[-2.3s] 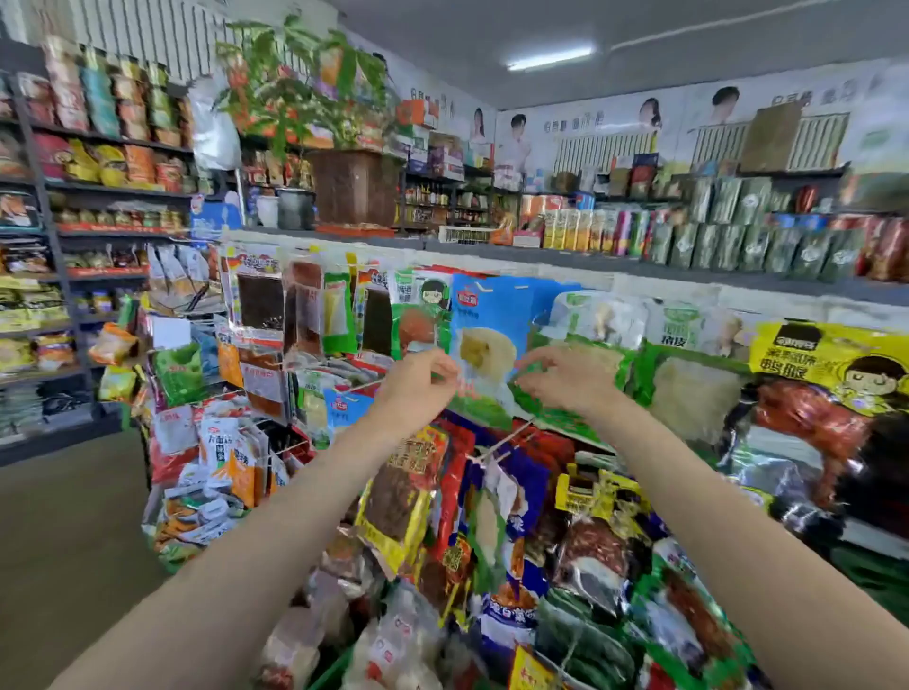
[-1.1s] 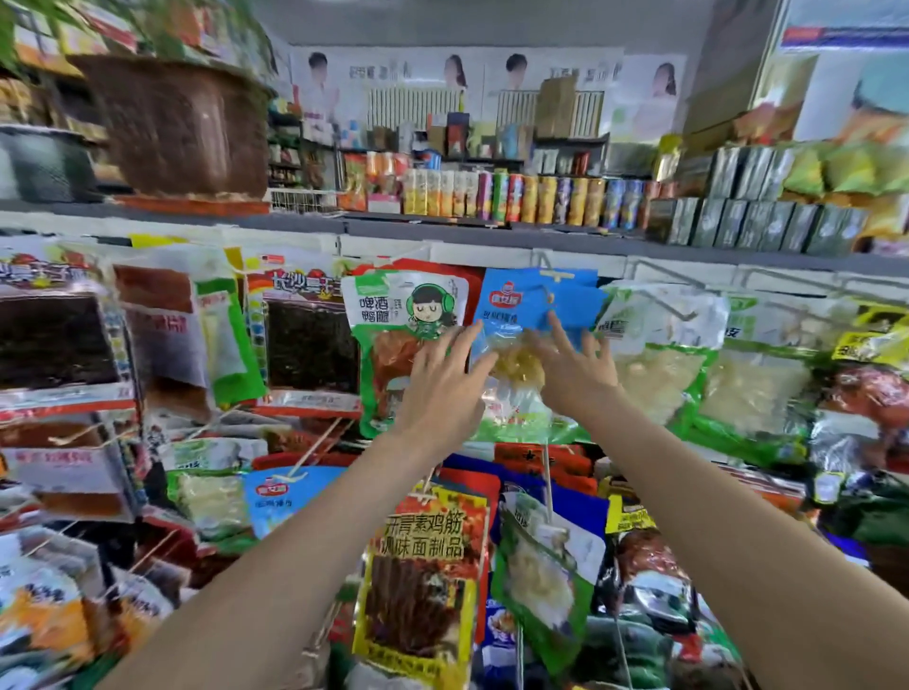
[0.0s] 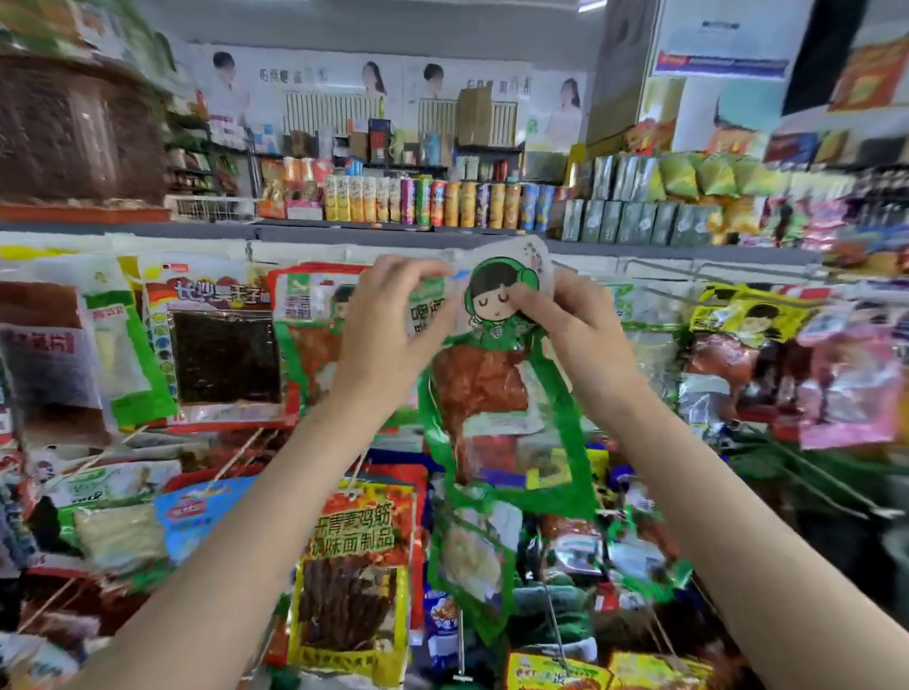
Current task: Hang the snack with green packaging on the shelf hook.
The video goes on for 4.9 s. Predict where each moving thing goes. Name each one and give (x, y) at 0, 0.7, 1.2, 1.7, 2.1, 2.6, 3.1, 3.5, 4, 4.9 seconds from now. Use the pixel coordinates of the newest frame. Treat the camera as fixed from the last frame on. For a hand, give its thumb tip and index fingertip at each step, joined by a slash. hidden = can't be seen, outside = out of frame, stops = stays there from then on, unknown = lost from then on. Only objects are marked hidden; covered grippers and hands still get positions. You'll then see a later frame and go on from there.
green duck leg packet: (497, 377) (852, 405) (783, 371) outside outside (869, 371) (858, 388) stops
green duck leg packet: (315, 341) (315, 341) (315, 341) (315, 341) (315, 341) (315, 341) (315, 341) (335, 348) (306, 393) outside
left hand: (454, 291)/(449, 270) (812, 299)/(812, 303) (731, 355)/(769, 324) outside outside (838, 406)/(859, 360) (641, 414)/(642, 375) (318, 406)/(297, 358) (246, 353)/(258, 317) outside
right hand: (505, 278)/(498, 304) (898, 322)/outside (820, 315)/(830, 342) outside outside outside (729, 340)/(717, 316) (354, 355)/(368, 322) (289, 305)/(307, 304) outside

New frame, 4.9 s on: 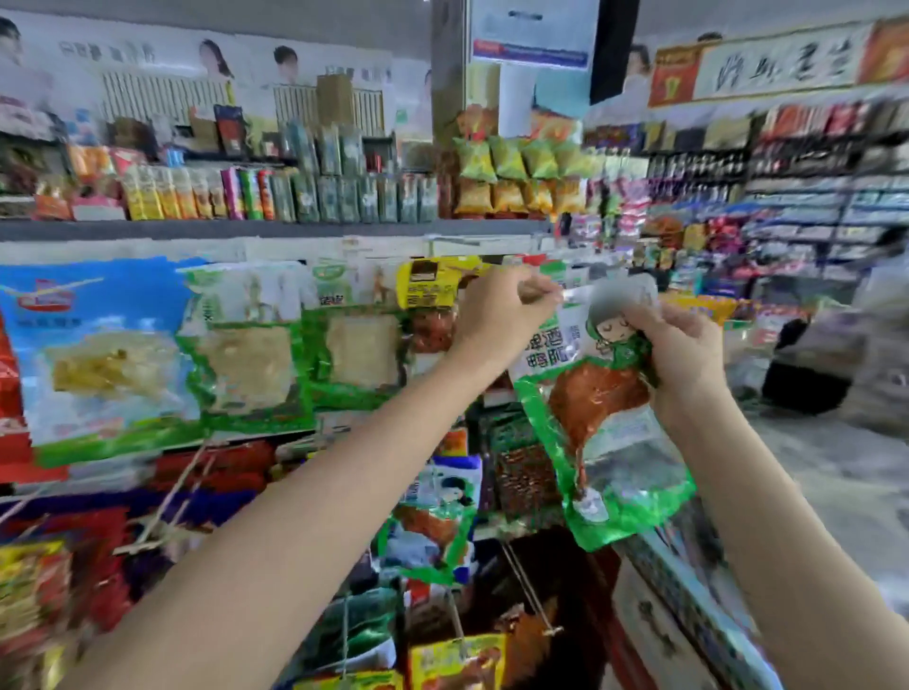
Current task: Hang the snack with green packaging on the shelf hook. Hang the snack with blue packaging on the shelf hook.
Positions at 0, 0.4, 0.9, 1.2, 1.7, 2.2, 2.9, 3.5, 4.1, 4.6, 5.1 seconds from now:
green duck leg packet: (599, 405) (639, 346) (599, 339) (584, 330) (584, 330) (584, 330) hidden hidden hidden hidden hidden
green duck leg packet: (429, 524) (429, 524) (429, 524) (429, 524) (425, 520) (496, 544) (598, 338) (579, 341) stops
dark blue snack packet: hidden hidden hidden hidden hidden hidden (492, 503) (492, 503) (434, 510) (456, 588) outside
left hand: (555, 291)/(554, 295) (604, 243)/(607, 249) (589, 323)/(605, 259) (527, 404)/(533, 372) (400, 473)/(402, 453) (513, 420)/(500, 440) (605, 251)/(593, 264) (502, 387)/(515, 360) (348, 498)/(361, 469) (378, 608)/(385, 569) outside
right hand: (612, 296)/(614, 308) (663, 265)/(665, 279) (635, 272)/(629, 270) (599, 373)/(583, 356) (458, 484)/(455, 480) (515, 441)/(529, 449) (632, 242)/(629, 257) (605, 309)/(597, 273) (458, 475)/(451, 452) (453, 532)/(458, 536) outside

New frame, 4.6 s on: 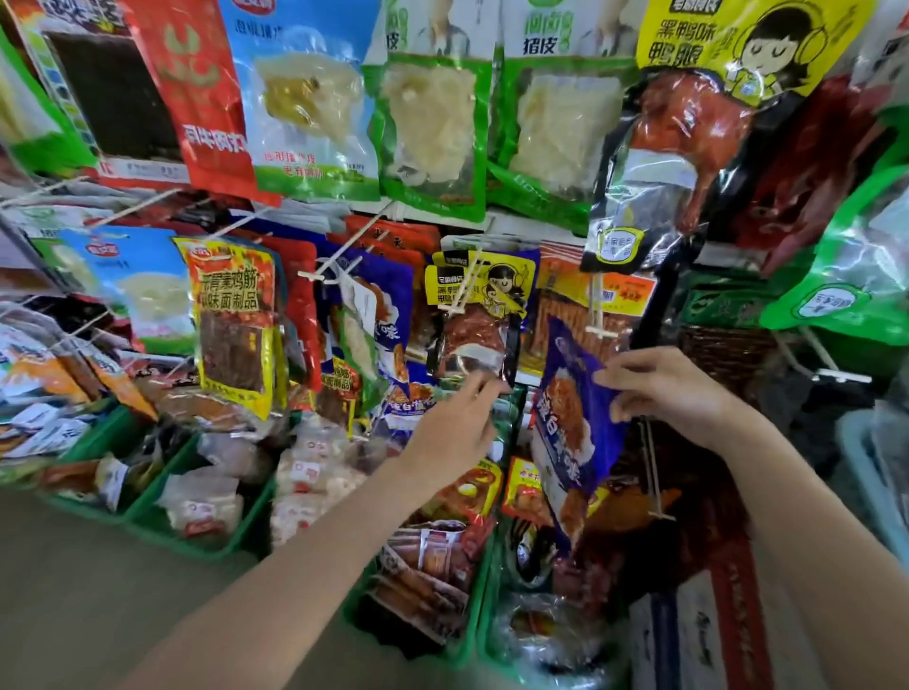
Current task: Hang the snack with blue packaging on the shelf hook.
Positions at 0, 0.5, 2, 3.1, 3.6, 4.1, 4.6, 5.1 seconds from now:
dark blue snack packet: (571, 434) (371, 523) (372, 414) (363, 417) stops
green pork skin packet: (359, 339) (359, 339) (359, 339) (342, 342) (381, 318) (418, 189) (429, 137) (440, 146)
left hand: (488, 414)/(506, 386) (356, 468)/(356, 470) (340, 412)/(351, 393) (288, 311)/(297, 278) (337, 199)/(339, 209) (363, 3)/(357, 12) outside outside
right hand: (589, 382)/(593, 387) (371, 473)/(375, 478) (402, 430)/(389, 420) (352, 307)/(362, 319) (364, 202)/(363, 206) (382, 14)/(399, 15) outside outside

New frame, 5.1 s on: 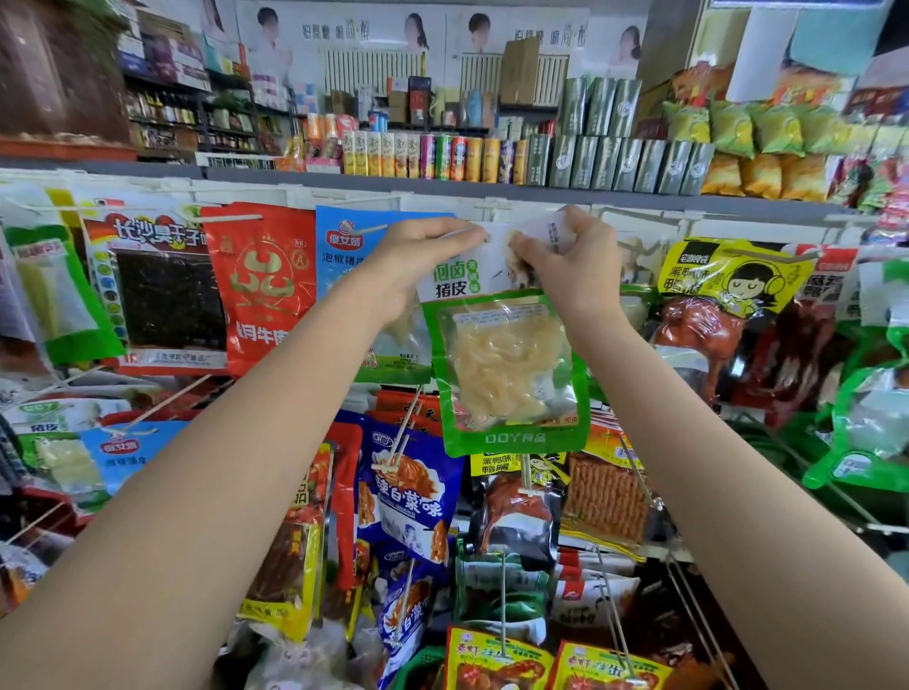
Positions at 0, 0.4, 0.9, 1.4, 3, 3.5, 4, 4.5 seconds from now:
green pork skin packet: (504, 341) (485, 314) (448, 340) stops
dark blue snack packet: (409, 491) (409, 491) (393, 505) (396, 660) outside (408, 685) (410, 611) (411, 615)
left hand: (484, 237)/(485, 235) (420, 297)/(406, 272) (353, 459)/(365, 437) (398, 533)/(408, 501) unknown
right hand: (516, 231)/(539, 214) (547, 274)/(552, 241) (426, 458)/(430, 435) (428, 575)/(426, 586) (403, 635)/(400, 636) (409, 630)/(407, 633) (433, 607)/(432, 573) (374, 521)/(353, 524)

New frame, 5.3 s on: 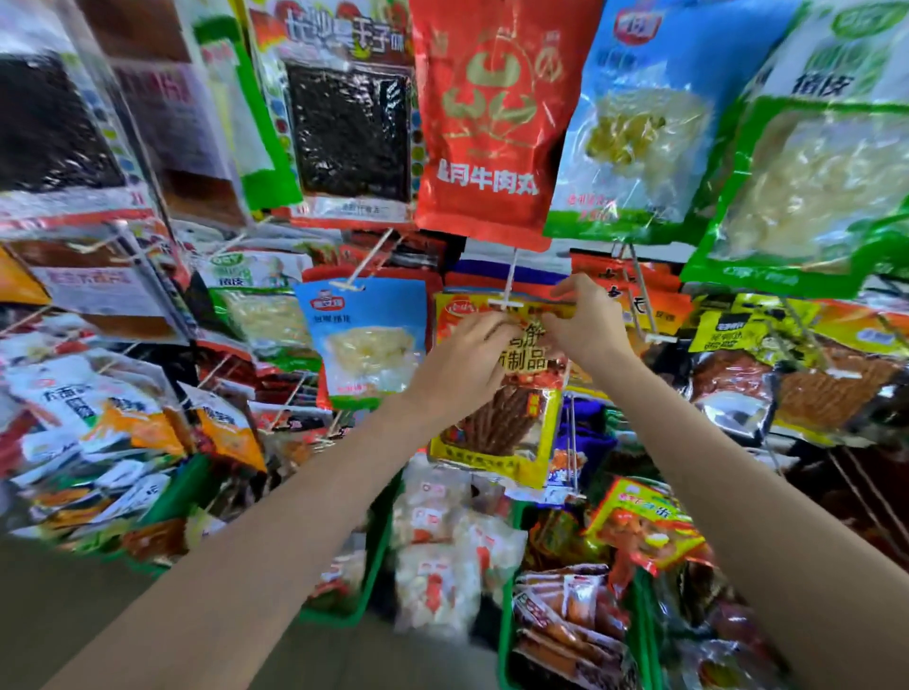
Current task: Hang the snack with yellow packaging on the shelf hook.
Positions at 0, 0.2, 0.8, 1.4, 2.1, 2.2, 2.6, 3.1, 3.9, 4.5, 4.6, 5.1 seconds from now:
yellow spicy strip packet: (500, 391) (496, 392) (501, 387) (525, 384) (373, 574) (389, 589) (474, 498) (473, 496) (458, 492) (461, 451) stops
yellow spicy strip packet: hidden hidden hidden hidden (537, 364) (537, 364) (537, 364) (537, 364) (537, 364) (537, 364) (537, 364) (510, 371)
left hand: (488, 360)/(512, 332) (468, 347)/(494, 327) (472, 333)/(484, 293) (460, 353)/(467, 330) (348, 514)/(352, 512) (372, 522)/(374, 526) (451, 479)/(452, 486) (459, 460)/(460, 463) (454, 447)/(455, 452) (419, 441)/(432, 436) (412, 426)/(425, 428) (472, 340)/(470, 285)
right hand: (546, 314)/(551, 291) (529, 315)/(527, 308) (545, 303)/(533, 322) (552, 301)/(550, 321) (372, 519)/(381, 527) (401, 532)/(402, 544) (480, 485)/(480, 490) (484, 465)/(485, 479) (479, 453)/(475, 453) (512, 479)/(507, 460) (538, 484)/(534, 458) (514, 327)/(521, 337)

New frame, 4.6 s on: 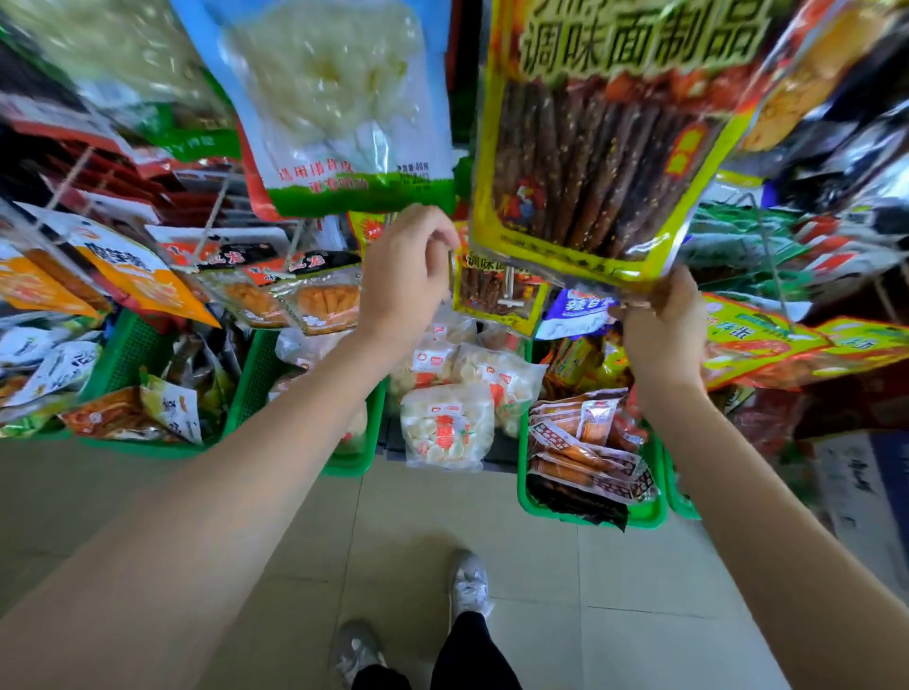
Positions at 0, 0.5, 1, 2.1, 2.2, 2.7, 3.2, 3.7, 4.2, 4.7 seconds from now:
yellow spicy strip packet: (611, 128) (629, 98) (581, 387) (496, 323) (498, 329) (500, 286) (500, 294) stops
green pork skin packet: hidden hidden (566, 133) (566, 133) (566, 133) (566, 133) (566, 133) (558, 112) (640, 155) outside
left hand: (429, 235)/(449, 238) outside (536, 309)/(515, 304) (492, 275)/(484, 274) (499, 274)/(493, 273) (482, 270)/(481, 225) (501, 202)/(522, 213) outside outside unknown
right hand: (635, 310)/(623, 273) outside (595, 315)/(593, 318) (533, 286)/(527, 301) (541, 287)/(534, 302) (542, 282)/(541, 274) (697, 228)/(689, 199) outside outside unknown

